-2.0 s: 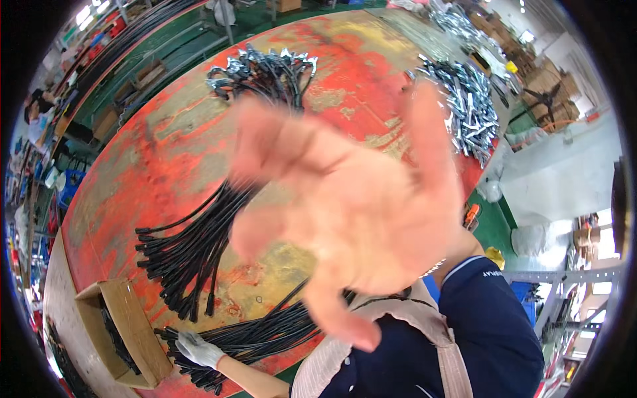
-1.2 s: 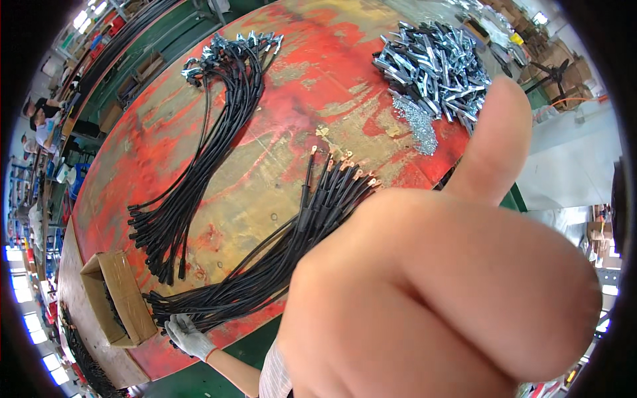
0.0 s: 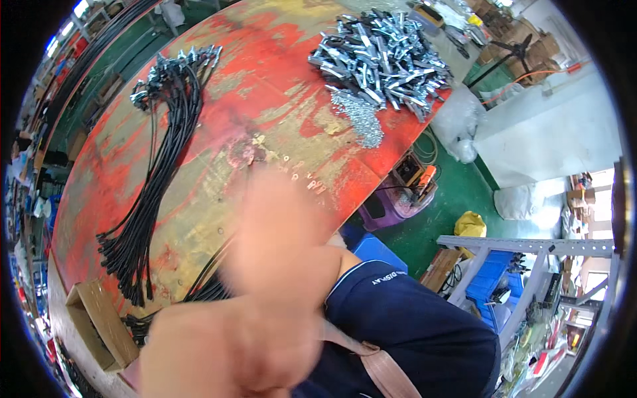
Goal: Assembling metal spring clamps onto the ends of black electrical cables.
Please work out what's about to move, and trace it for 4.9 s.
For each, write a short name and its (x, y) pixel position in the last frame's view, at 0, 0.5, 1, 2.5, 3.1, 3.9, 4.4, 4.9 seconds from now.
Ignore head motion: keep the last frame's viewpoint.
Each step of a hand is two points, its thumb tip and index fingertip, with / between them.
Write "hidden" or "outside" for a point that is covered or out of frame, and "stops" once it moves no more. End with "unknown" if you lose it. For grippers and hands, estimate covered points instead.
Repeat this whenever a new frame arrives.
bundle of black cables with copper lugs: (211, 291) (227, 273) (241, 245) (275, 203) (277, 194) (291, 166) (288, 180) (282, 191)
left hand: (153, 339)/(146, 337) (262, 302)/(225, 277) (259, 274)/(236, 251) (271, 227)/(250, 201) (275, 228)/(255, 200) (270, 218)/(248, 199) (273, 228)/(251, 210) (275, 160)/(257, 158)
right hand: (214, 275)/outside (317, 241)/(315, 230) (338, 213)/(333, 204) (381, 138)/(391, 133) (378, 143)/(389, 133) (395, 36)/(394, 28) (389, 29)/(388, 29) (400, 134)/(396, 126)

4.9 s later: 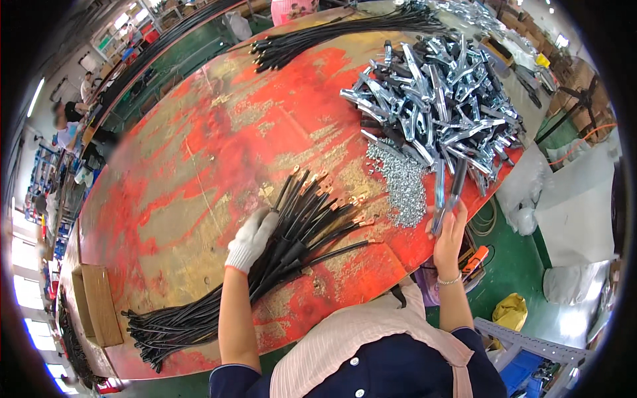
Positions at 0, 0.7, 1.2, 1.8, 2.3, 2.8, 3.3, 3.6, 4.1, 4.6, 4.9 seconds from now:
bundle of black cables with copper lugs: (265, 267) (258, 287) (258, 294) (282, 297) (275, 293) (296, 294) (289, 292) stops
metal spring clamp with black grip: (446, 199) (435, 234) (437, 230) (434, 233) (435, 235) (430, 237) (425, 238) (426, 237) (423, 211) (383, 201) (381, 201)
single black cable with copper lug: hidden hidden hidden hidden hidden hidden (246, 270) (257, 270) (258, 265) (266, 260) (268, 257)
left hand: (275, 220)/(262, 210) (331, 259)/(300, 224) (348, 285)/(339, 261) (307, 260)/(297, 249) (329, 298)/(326, 275) (337, 227)/(331, 224) (315, 205)/(305, 203) (324, 211)/(325, 215) (333, 206)/(334, 208) (345, 220)/(342, 223) (345, 221)/(342, 222)
right hand: (450, 214)/(450, 197) (433, 248)/(438, 235) (440, 242)/(442, 228) (435, 249)/(435, 237) (436, 250)/(439, 236) (426, 253)/(432, 235) (421, 253)/(430, 236) (422, 252)/(431, 235) (443, 212)/(437, 197) (394, 191)/(389, 185) (391, 195)/(387, 186)

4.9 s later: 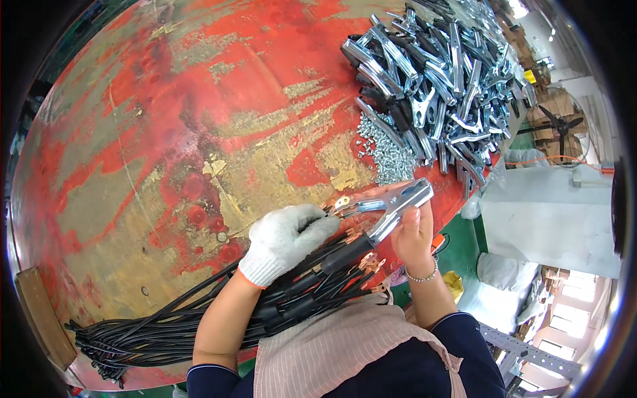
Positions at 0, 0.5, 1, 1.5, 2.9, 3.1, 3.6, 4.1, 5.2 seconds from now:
metal spring clamp with black grip: (388, 211) (381, 216) (334, 180) (359, 203) (298, 164) (309, 170) (338, 175) stops
single black cable with copper lug: (223, 273) (223, 274) (211, 280) (217, 278) (208, 279) (212, 278) (210, 277) (211, 277) (216, 276)
left hand: (330, 225)/(320, 221) (333, 228)/(333, 214) (303, 199)/(311, 196) (321, 214)/(324, 207) (298, 189)/(308, 179) (303, 194)/(310, 181) (314, 204)/(319, 189) stops
right hand: (411, 212)/(391, 187) (407, 215)/(381, 194) (364, 159)/(369, 154) (357, 196)/(349, 178) (372, 162)/(373, 157) (364, 159)/(366, 155) (333, 197)/(337, 184) (326, 197)/(328, 186) (317, 200)/(321, 188)

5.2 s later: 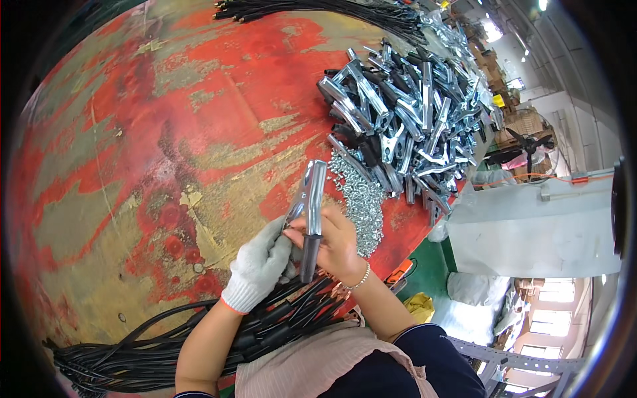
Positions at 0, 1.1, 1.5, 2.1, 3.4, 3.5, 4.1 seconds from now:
metal spring clamp with black grip: (311, 214) (318, 212) (286, 179) (235, 127) stops
metal spring clamp with black grip: hidden hidden hidden (383, 72) (353, 248) stops
single black cable with copper lug: (194, 305) (194, 305) (178, 305) (166, 254) stops
left hand: (287, 240)/(291, 220) (289, 240)/(290, 222) (267, 220)/(259, 195) (275, 252)/(268, 246) (300, 255)/(294, 262) (300, 255)/(295, 262) (298, 254)/(294, 253)
right hand: (291, 234)/(294, 224) (309, 246)/(302, 233) (375, 154)/(380, 135) (390, 87)/(398, 75) (370, 262)/(355, 220) (369, 262)/(355, 221) (364, 259)/(350, 224)

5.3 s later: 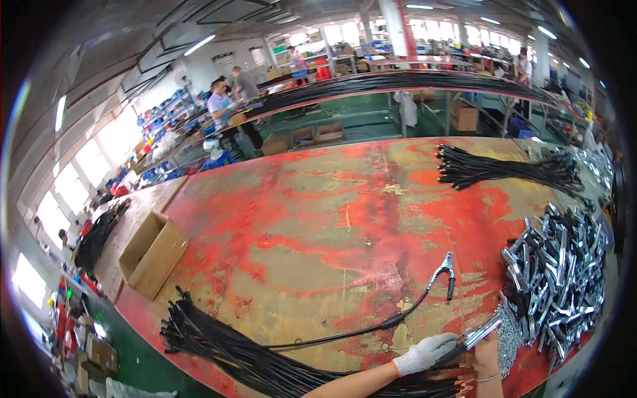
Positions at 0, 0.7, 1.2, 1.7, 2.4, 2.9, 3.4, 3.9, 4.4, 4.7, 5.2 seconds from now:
metal spring clamp with black grip: (476, 336) (479, 343) (480, 342) (478, 338) (481, 338) (467, 328) (457, 322) (459, 317) (467, 318) stops
single black cable with copper lug: (403, 376) (418, 376) (419, 375) (432, 368) (441, 367) (408, 370) (403, 373) (410, 372) (421, 369) stops
left hand: (454, 345)/(457, 339) (459, 347)/(462, 343) (458, 347)/(463, 342) (458, 345)/(464, 340) (458, 341)/(462, 327) (449, 339)/(454, 333) (443, 331)/(451, 329) (446, 334)/(454, 327) (450, 334)/(452, 328) stops

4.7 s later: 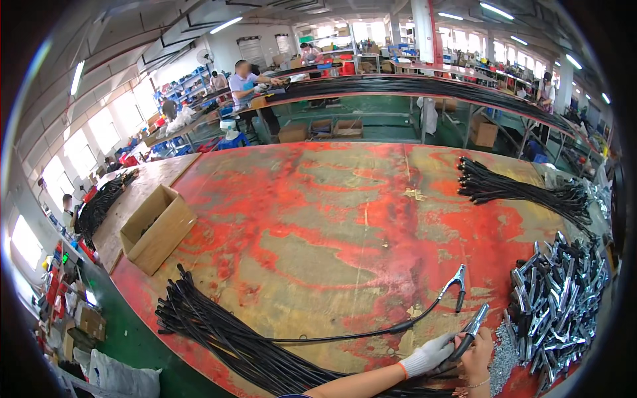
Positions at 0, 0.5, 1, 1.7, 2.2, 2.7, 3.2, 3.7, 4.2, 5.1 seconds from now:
metal spring clamp with black grip: (471, 330) (473, 330) (473, 328) (467, 333) (463, 329) (457, 328) (460, 329) (463, 329) (466, 328) (459, 273)
single black cable with copper lug: (423, 376) (425, 378) (419, 381) (407, 383) (408, 382) (407, 382) (407, 381) (406, 381) (408, 380) (327, 352)
left hand: (453, 345)/(455, 339) (455, 345)/(456, 341) (452, 344)/(456, 335) (447, 345)/(449, 335) (445, 343)/(448, 334) (444, 340)/(448, 335) (443, 342)/(447, 334) (446, 342)/(449, 333) (447, 342)/(449, 332) (439, 289)/(435, 275)
right hand: (459, 341)/(465, 337) (458, 340)/(465, 336) (461, 339)/(470, 337) (454, 340)/(460, 335) (452, 341)/(456, 334) (450, 343)/(457, 334) (451, 339)/(459, 333) (453, 341)/(457, 332) (454, 348)/(458, 336) (514, 293)/(524, 275)

